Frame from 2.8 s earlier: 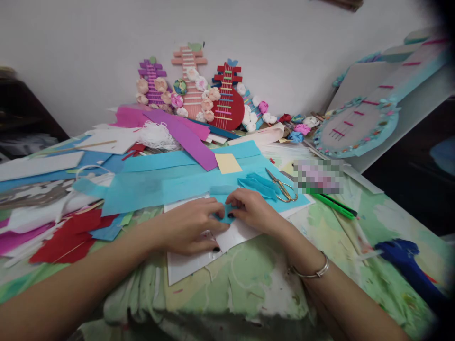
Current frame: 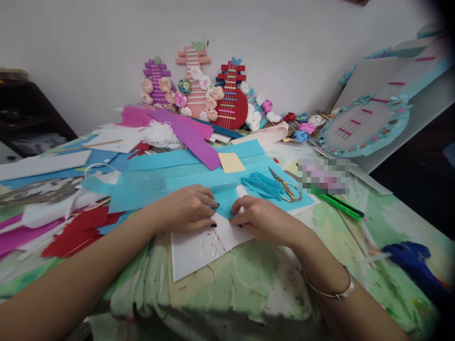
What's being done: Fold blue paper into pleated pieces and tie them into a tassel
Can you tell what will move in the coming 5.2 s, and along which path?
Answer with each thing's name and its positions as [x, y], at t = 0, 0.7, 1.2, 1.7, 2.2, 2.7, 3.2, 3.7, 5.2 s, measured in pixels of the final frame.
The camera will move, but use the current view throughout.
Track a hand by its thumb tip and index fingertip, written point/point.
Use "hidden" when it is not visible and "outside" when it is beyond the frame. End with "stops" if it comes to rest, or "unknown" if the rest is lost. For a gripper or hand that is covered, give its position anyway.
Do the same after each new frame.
small blue paper piece: [226, 204] [228, 207] [225, 207] [228, 212] stops
left hand: [216, 223]/[213, 223] [210, 221]/[226, 210] [217, 214]/[220, 215] [217, 226]/[221, 233] [214, 223]/[218, 229] [216, 213]/[220, 220] [219, 216]/[219, 217] [219, 217]/[221, 217] [221, 223]/[223, 218]

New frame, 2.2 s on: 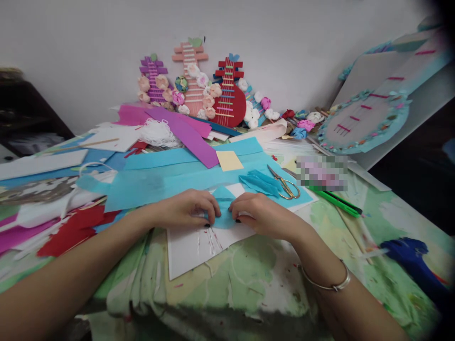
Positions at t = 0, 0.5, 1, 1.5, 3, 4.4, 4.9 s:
left hand: [210, 221]/[215, 227] [213, 211]/[217, 218] [217, 214]/[216, 215] [217, 215]/[218, 215] [218, 221]/[220, 216] [218, 218]/[225, 224] [217, 216]/[223, 221]
right hand: [243, 216]/[235, 225] [243, 213]/[232, 219] [235, 214]/[227, 218] [234, 215]/[226, 216] [232, 215]/[225, 222] [242, 214]/[233, 220] unknown

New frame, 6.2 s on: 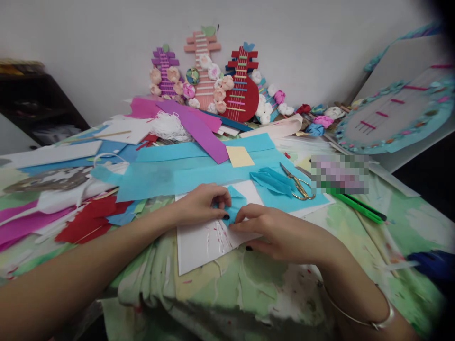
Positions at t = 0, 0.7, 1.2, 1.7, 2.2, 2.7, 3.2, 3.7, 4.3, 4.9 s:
left hand: [225, 214]/[228, 209] [224, 213]/[229, 210] [227, 215]/[234, 204] [222, 206]/[228, 191] [225, 215]/[229, 222] [224, 220]/[230, 227] [232, 231]/[235, 225] [227, 212]/[227, 218] [228, 206]/[228, 208] [226, 202]/[225, 202]
right hand: [254, 240]/[243, 248] [252, 241]/[240, 244] [248, 240]/[241, 244] [248, 240]/[242, 246] [247, 229]/[237, 237] [248, 214]/[241, 212] [249, 212]/[241, 212] [264, 210]/[254, 210] [249, 222]/[249, 212] [252, 205]/[244, 206]

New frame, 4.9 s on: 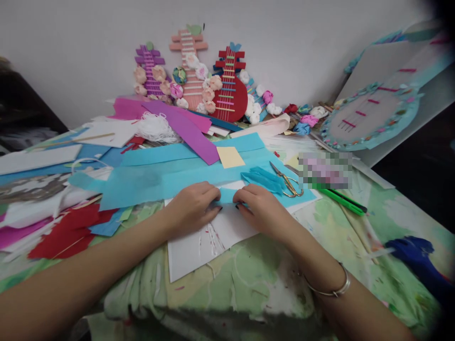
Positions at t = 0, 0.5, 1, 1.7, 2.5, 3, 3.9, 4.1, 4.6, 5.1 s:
left hand: [217, 204]/[217, 203] [219, 206]/[219, 212] [213, 204]/[219, 210] [218, 206]/[219, 212] [218, 204]/[217, 212] [216, 206]/[217, 212] [213, 208]/[213, 212] [212, 207]/[213, 212] [213, 208]/[215, 207] [216, 211]/[223, 213]
right hand: [244, 205]/[235, 207] [244, 207]/[236, 212] [241, 210]/[238, 211] [242, 204]/[245, 209] [241, 204]/[244, 209] [241, 206]/[245, 209] [241, 206]/[245, 209] [241, 206]/[245, 209] [242, 206]/[244, 207] [242, 204]/[238, 209]

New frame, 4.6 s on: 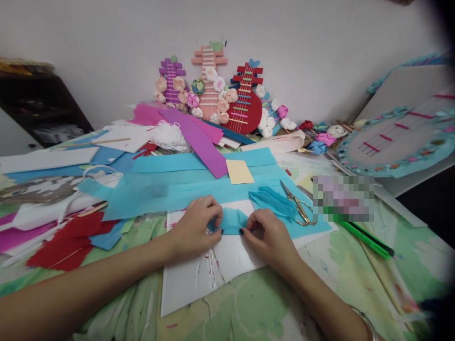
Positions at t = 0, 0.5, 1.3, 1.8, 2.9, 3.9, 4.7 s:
left hand: [216, 229]/[218, 229] [219, 235]/[226, 236] [217, 241]/[233, 235] [216, 240]/[230, 235] [218, 241]/[226, 239] [216, 240]/[218, 244] [219, 241]/[214, 246]
right hand: [247, 230]/[250, 232] [248, 228]/[243, 234] [247, 233]/[241, 240] [246, 233]/[242, 242] [249, 245]/[246, 249] [240, 243]/[239, 236] [245, 243]/[242, 253]

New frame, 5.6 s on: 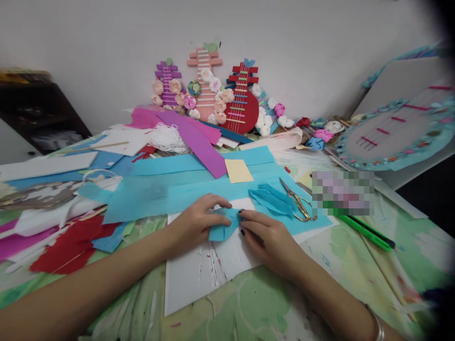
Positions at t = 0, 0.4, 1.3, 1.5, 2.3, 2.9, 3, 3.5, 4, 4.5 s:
small blue paper piece: [225, 226] [227, 233] [237, 227] [235, 227] stops
left hand: [218, 216]/[232, 223] [223, 230]/[225, 234] [219, 224]/[221, 231] [218, 225]/[220, 232] [222, 229]/[224, 234] [220, 232]/[221, 236] [220, 232]/[220, 235] stops
right hand: [248, 229]/[238, 226] [238, 242]/[228, 236] [259, 228]/[249, 225] [254, 229]/[246, 234] [250, 233]/[242, 234] [250, 232]/[247, 236] [251, 233]/[248, 236] stops

